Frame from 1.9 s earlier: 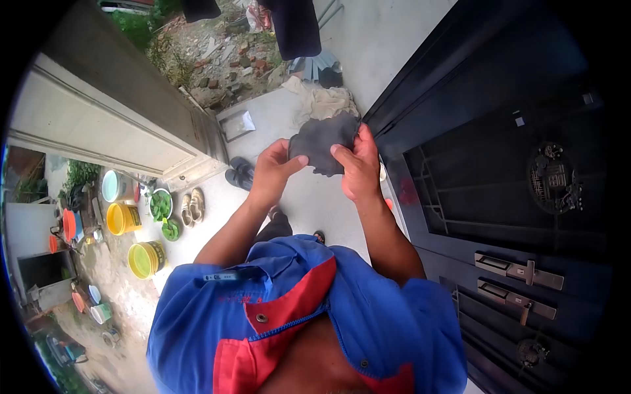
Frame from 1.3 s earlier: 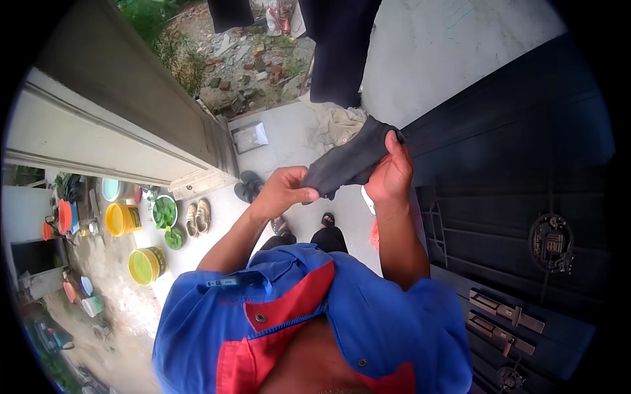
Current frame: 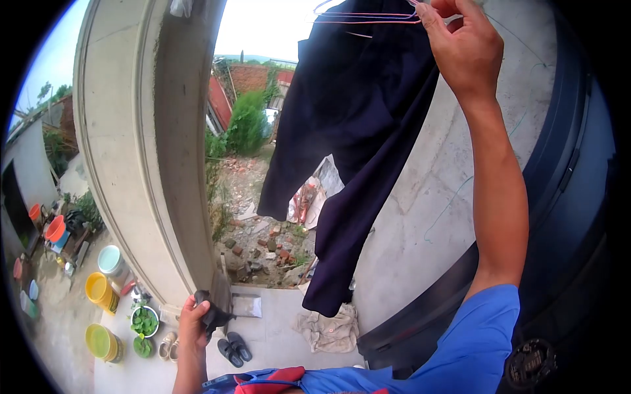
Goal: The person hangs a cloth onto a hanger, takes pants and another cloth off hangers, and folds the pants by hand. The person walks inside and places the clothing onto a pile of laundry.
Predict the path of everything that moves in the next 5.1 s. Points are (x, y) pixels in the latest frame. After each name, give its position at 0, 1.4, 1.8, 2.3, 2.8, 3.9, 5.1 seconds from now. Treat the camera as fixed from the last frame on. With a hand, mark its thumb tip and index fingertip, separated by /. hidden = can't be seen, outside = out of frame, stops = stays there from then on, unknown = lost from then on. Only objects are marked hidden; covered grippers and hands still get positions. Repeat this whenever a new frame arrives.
dark gray cloth: (212, 313) (229, 262) (264, 317) (282, 325) (303, 316) (313, 329) (324, 317)
pink wire hanger: (380, 14) (373, 93) (303, 240) (328, 310) (332, 306) (330, 311) (333, 303)
left hand: (208, 301)/(203, 295) (213, 230)/(220, 230) (253, 290)/(259, 294) (265, 293)/(276, 294) (283, 309)/(287, 311) (305, 311)/(305, 313) (308, 303)/(310, 305)
right hand: (423, 1)/(431, 5) (373, 132)/(374, 121) (334, 293)/(328, 278) (346, 302)/(343, 297) (358, 298)/(353, 294) (354, 310)/(345, 303) (364, 338)/(346, 327)

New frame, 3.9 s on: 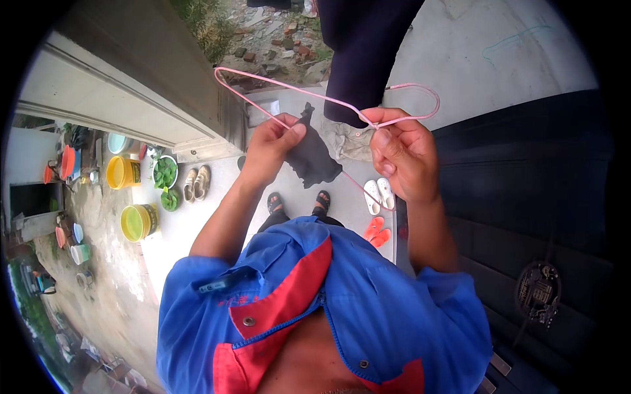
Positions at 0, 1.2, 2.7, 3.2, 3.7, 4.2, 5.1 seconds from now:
dark gray cloth: (312, 153) (321, 140) (337, 143) (394, 104) (441, 130) (418, 130) (386, 119)
pink wire hanger: (330, 128) (340, 112) (381, 95) (471, 81) (515, 89) (492, 72) (442, 57)
left hand: (298, 125)/(300, 126) (301, 110)/(306, 113) (331, 103)/(333, 92) (400, 127)/(410, 126) (404, 90)/(410, 38) (395, 104)/(391, 97) (387, 27)/(402, 44)
right hand: (375, 131)/(360, 114) (390, 176)/(363, 153) (432, 169)/(398, 150) (492, 177)/(458, 141) (520, 217)/(499, 181) (528, 220)/(504, 187) (564, 241)/(543, 219)

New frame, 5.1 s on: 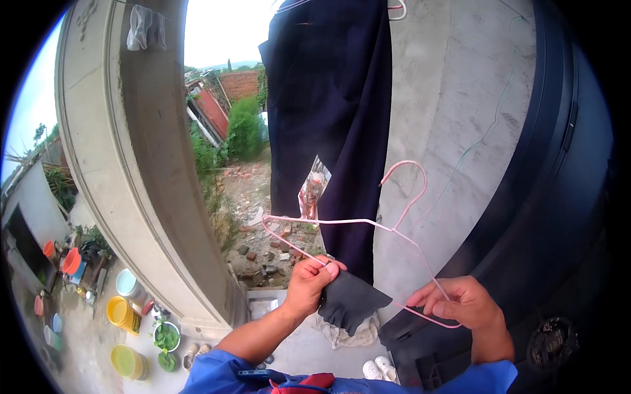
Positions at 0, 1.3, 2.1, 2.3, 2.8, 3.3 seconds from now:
dark gray cloth: (350, 299) (409, 18) (431, 49) (430, 47) (419, 45) (419, 45)
pink wire hanger: (367, 256) outside (437, 14) (439, 9) (442, 21) (442, 21)
left hand: (331, 257)/(340, 261) (442, 205)/(444, 189) (428, 247)/(427, 242) (427, 261)/(423, 259) (300, 345)/(304, 346) (269, 382)/(271, 388)
right hand: (441, 303)/(427, 304) outside (461, 9)/(460, 7) (485, 15)/(492, 8) (426, 327)/(421, 323) (350, 373)/(348, 374)

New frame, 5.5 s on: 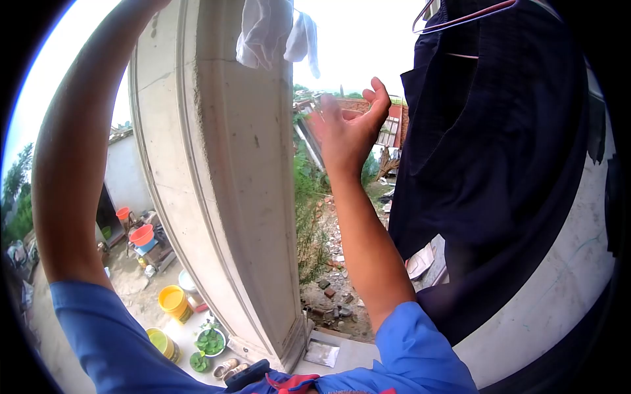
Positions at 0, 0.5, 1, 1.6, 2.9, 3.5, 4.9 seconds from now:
navy pants: (493, 158) (493, 158) (493, 158) (493, 158) (459, 224) (492, 238) (433, 288)
pair of white socks: hidden hidden (301, 42) (291, 70) (320, 35) (320, 35) (334, 39)

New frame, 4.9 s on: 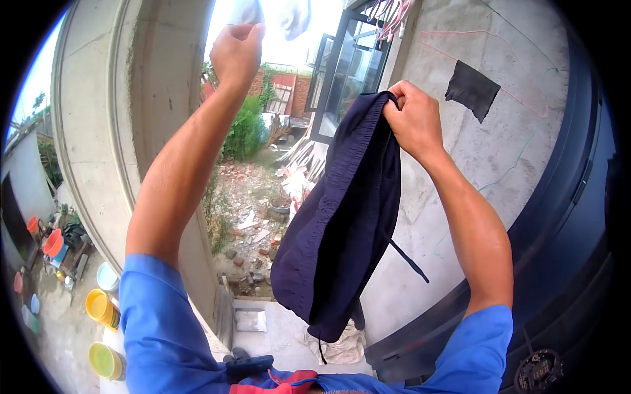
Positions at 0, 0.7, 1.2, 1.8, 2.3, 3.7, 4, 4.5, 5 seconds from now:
navy pants: (340, 217) (307, 203) (298, 195) (309, 218) (345, 298) (336, 292) (300, 229) (296, 196) (305, 135)
pair of white socks: (268, 15) (281, 17) (312, 17) (249, 50) (252, 259) (379, 198) (313, 103) (289, 78) (291, 9)
left hand: (264, 26)/(245, 27) (302, 23)/(234, 1) (311, 14)/(297, 14) (243, 45)/(250, 51) (245, 210)/(247, 224) (368, 153)/(381, 145) (286, 57)/(294, 55) (284, 42)/(285, 55) outside
right hand: (389, 99)/(391, 97) (344, 93)/(348, 91) (326, 68)/(333, 28) (343, 96)/(338, 83) (403, 244)/(396, 233) (374, 205)/(360, 192) (331, 130)/(323, 114) (332, 102)/(323, 75) (340, 20)/outside

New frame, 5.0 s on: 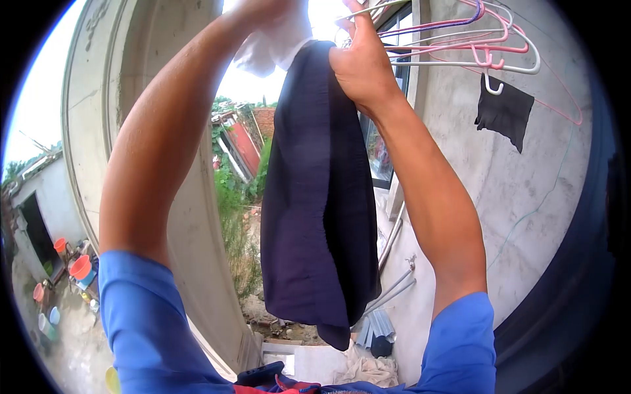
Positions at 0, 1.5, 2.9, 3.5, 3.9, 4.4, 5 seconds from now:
navy pants: (318, 192) (326, 221) (355, 246) (353, 242) (360, 240) (386, 283) (401, 357)
pair of white socks: (274, 41) (306, 54) (343, 67) (359, 63) (394, 72) (375, 104) hidden
thin pale wire hanger: (370, 10) (363, 15) (414, 32) (414, 32) hidden hidden hidden
left hand: (317, 3)/(309, 9) (318, 4)/(314, 24) (323, 34)/(327, 34) (347, 20)/(334, 15) (406, 0)/(403, 34) (380, 36)/(377, 25) outside/(354, 374)
right hand: (338, 46)/outside (358, 67)/(365, 33) (370, 119)/(375, 83) (376, 116)/(385, 71) (391, 115)/(403, 64) (419, 176)/(406, 146) (477, 295)/(485, 291)

